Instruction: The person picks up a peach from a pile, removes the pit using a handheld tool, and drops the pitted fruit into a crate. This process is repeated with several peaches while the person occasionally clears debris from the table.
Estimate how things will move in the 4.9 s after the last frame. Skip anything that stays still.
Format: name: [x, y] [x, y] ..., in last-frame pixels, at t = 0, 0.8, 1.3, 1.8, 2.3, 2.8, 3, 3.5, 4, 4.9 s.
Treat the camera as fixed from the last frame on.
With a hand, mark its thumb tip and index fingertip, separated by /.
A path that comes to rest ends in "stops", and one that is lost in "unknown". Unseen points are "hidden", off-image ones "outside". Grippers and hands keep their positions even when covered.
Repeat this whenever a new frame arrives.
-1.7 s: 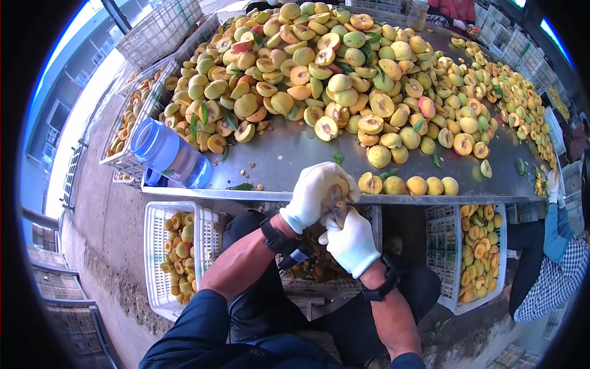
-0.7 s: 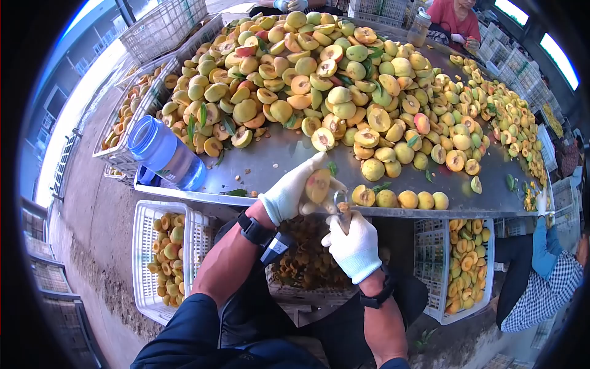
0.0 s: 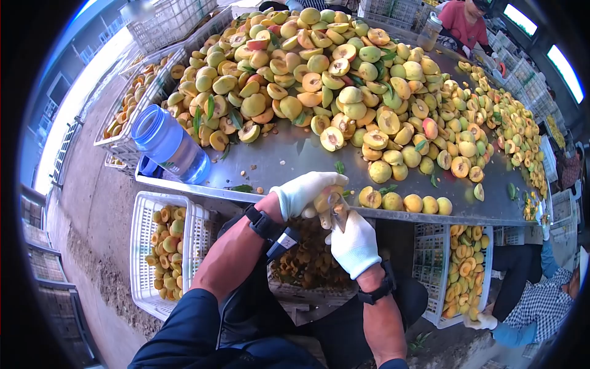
wooden-handled pitting tool: [338, 214] [339, 212] [354, 219] [348, 222] [346, 221] [331, 233] [331, 227] [343, 240] [323, 261] [310, 278]
yellow peach half: [328, 199] [344, 183] [347, 194] [344, 194] [340, 193] [330, 206] [332, 205] [340, 216] [315, 233] hidden
left hand: [343, 179]/[343, 200] [349, 191]/[353, 164] [352, 184]/[357, 183] [351, 185]/[360, 180] [348, 191]/[353, 183] [340, 202]/[347, 192] [346, 200]/[349, 187] [342, 216]/[346, 191] [305, 210]/[334, 225] [155, 252]/[147, 245]
right hand: [332, 223]/[341, 222] [325, 219]/[320, 226] [338, 230]/[325, 238] [341, 234]/[326, 240] [333, 229]/[328, 233] [318, 242]/[311, 242] [317, 237]/[312, 234] [331, 256]/[324, 264] [315, 282]/[307, 290] [323, 285]/[324, 281]

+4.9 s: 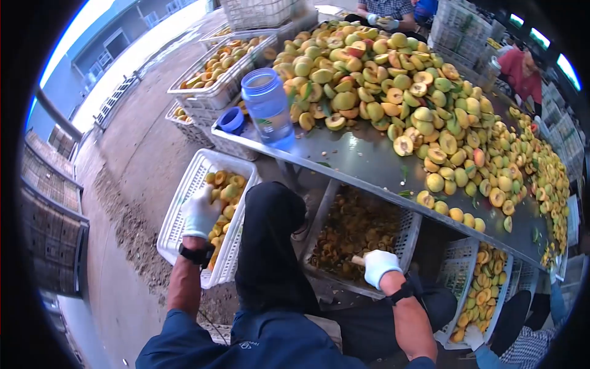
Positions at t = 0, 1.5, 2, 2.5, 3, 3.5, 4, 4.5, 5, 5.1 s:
wooden-handled pitting tool: [358, 260] [434, 211] [409, 211] [409, 209] [419, 210] [417, 214] [401, 207] [406, 201] stops
yellow peach half: [403, 146] [402, 178] [396, 206] [394, 201] [399, 203] [400, 190] [393, 194] [405, 190] [401, 192] [399, 191]
left hand: [219, 197]/[212, 189] [419, 178]/[413, 180] [410, 190]/[415, 208] [403, 198]/[410, 206] [407, 180]/[412, 200] [405, 167]/[417, 190] [402, 202]/[405, 194] [414, 170]/[424, 185] [413, 171]/[421, 191] [410, 169]/[417, 188]
right hand: [368, 268]/[368, 266] [430, 211]/[423, 218] [404, 216]/[405, 219] [405, 211]/[410, 206] [411, 212]/[416, 211] [410, 214]/[407, 218] [392, 217]/[393, 216] [402, 209]/[403, 210] stops

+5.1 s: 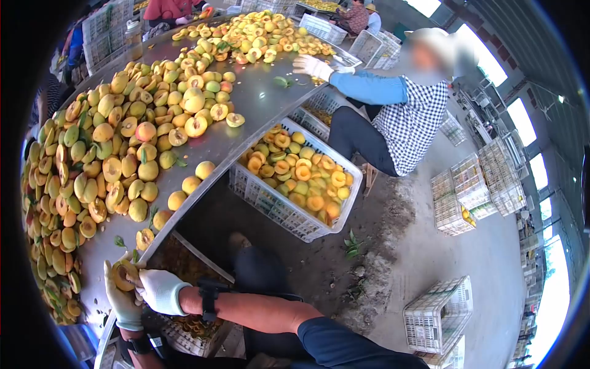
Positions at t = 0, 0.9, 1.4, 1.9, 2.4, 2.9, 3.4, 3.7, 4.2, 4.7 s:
wooden-handled pitting tool: [135, 280] [136, 280] [137, 281] [140, 285] [140, 283] [143, 291] [133, 288] [135, 298] [134, 302] [141, 305]
yellow peach half: [125, 275] [126, 274] [127, 275] [126, 276] [125, 277] [124, 285] [118, 278] [113, 289] [122, 293] [127, 294]
left hand: [103, 262]/[125, 254] [104, 261]/[129, 256] [105, 261]/[130, 257] [109, 268]/[127, 257] [106, 265]/[127, 257] [106, 273]/[126, 267] [110, 278]/[114, 256] [112, 287]/[102, 266] [107, 287]/[122, 269] [122, 292]/[121, 275]
right hand: [138, 289]/[140, 283] [141, 291]/[146, 288] [140, 290]/[147, 288] [148, 300]/[148, 299] [139, 295]/[145, 295] [142, 302]/[147, 301] [136, 301]/[139, 311] [139, 311]/[142, 320] [140, 307]/[145, 327] [145, 313]/[155, 328]

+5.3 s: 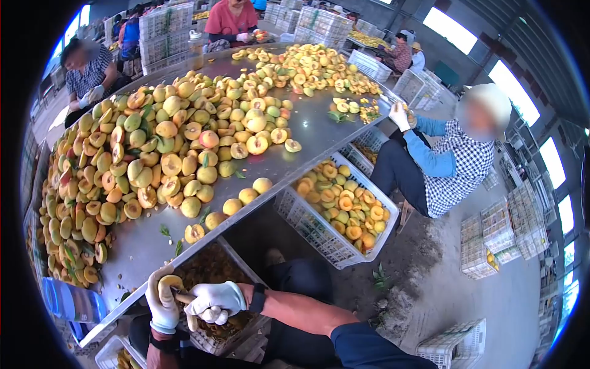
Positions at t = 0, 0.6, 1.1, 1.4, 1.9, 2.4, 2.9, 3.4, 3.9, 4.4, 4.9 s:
wooden-handled pitting tool: [183, 297] [186, 297] [187, 296] [189, 306] [191, 318] [211, 296] [201, 286] [195, 300] [204, 319] [204, 305] [174, 265]
yellow peach half: [171, 288] [175, 285] [178, 287] [181, 295] [172, 291] [181, 310] [191, 307] outside hidden hidden hidden
yellow peach half: [194, 233] [194, 233] [194, 233] [194, 233] [194, 233] [194, 233] [194, 233] [194, 233] [194, 233] [186, 222] [153, 261]
left hand: [164, 286]/[170, 273] [166, 280]/[177, 274] [167, 278]/[181, 275] [171, 288]/[184, 286] [158, 285]/[175, 280] [185, 319]/[178, 294] [191, 304]/[183, 291] outside/[105, 366] [186, 238]/[175, 241] [188, 227]/[184, 220] [137, 253]/[149, 243]
right hand: [188, 311]/[196, 321] [190, 311]/[199, 324] [190, 308]/[198, 325] [192, 316]/[203, 333] [203, 335]/[208, 341] [219, 301]/[222, 296] [207, 293]/[215, 290] [203, 305]/[210, 302] [213, 321]/[214, 318] [214, 307]/[217, 304] [169, 277]/[173, 279]

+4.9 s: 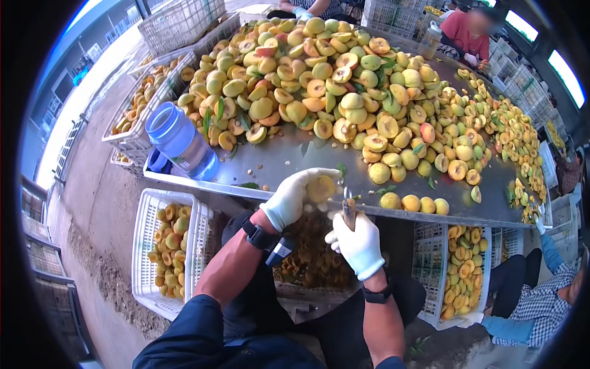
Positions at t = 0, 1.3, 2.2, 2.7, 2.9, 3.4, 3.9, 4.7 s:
wooden-handled pitting tool: [348, 211] [326, 223] [334, 225] [330, 227] [331, 225] [334, 228] [330, 230] [330, 239]
yellow peach half: [320, 188] [321, 204] [329, 201] [326, 204] [328, 206] [330, 204] [327, 208] [336, 220]
left hand: [321, 173]/[338, 174] [327, 183]/[335, 201] [331, 203]/[337, 173] [330, 198]/[343, 197] [328, 187]/[344, 202] [336, 204]/[342, 189] [331, 201]/[346, 194] [346, 208]/[355, 222]
right hand: [335, 217]/[333, 220] [320, 231]/[324, 230] [321, 238]/[312, 244] [327, 242]/[313, 255] [326, 239]/[312, 247] [331, 239]/[317, 254] [329, 242]/[318, 260] [334, 257]/[328, 272]

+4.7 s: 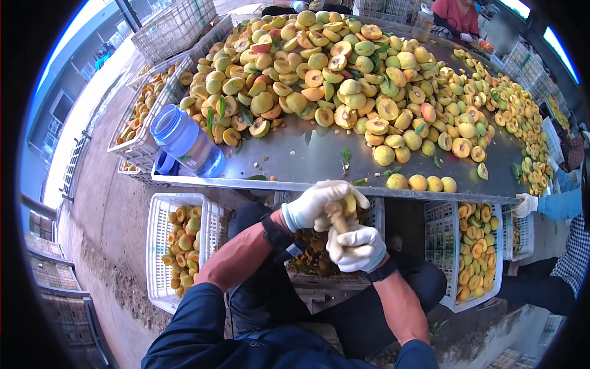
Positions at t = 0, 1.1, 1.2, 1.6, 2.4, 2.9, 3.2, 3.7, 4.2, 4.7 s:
wooden-handled pitting tool: [338, 220] [324, 258] [324, 254] [331, 245] [341, 206] hidden hidden hidden hidden [375, 182]
yellow-green peach half: [259, 128] [259, 128] [259, 128] [262, 122] [283, 157] [361, 189] [347, 186] [351, 196] [354, 207] [336, 171]
left hand: [351, 188]/[362, 202] [217, 205]/[203, 201] [246, 179]/[228, 178] [269, 130]/[265, 125] [292, 170]/[284, 152] [363, 208]/[352, 163] [350, 175]/[345, 164] [336, 205]/[354, 167] [355, 215]/[354, 194] [321, 151]/[350, 165]
right hand: [344, 238]/[338, 253] [328, 276]/[330, 276] [327, 271]/[328, 273] [332, 258]/[339, 262] [331, 220]/[328, 223] [378, 181]/[360, 179] [366, 183]/[351, 182] [375, 186]/[351, 187] [358, 195]/[345, 202] [366, 183]/[352, 194]

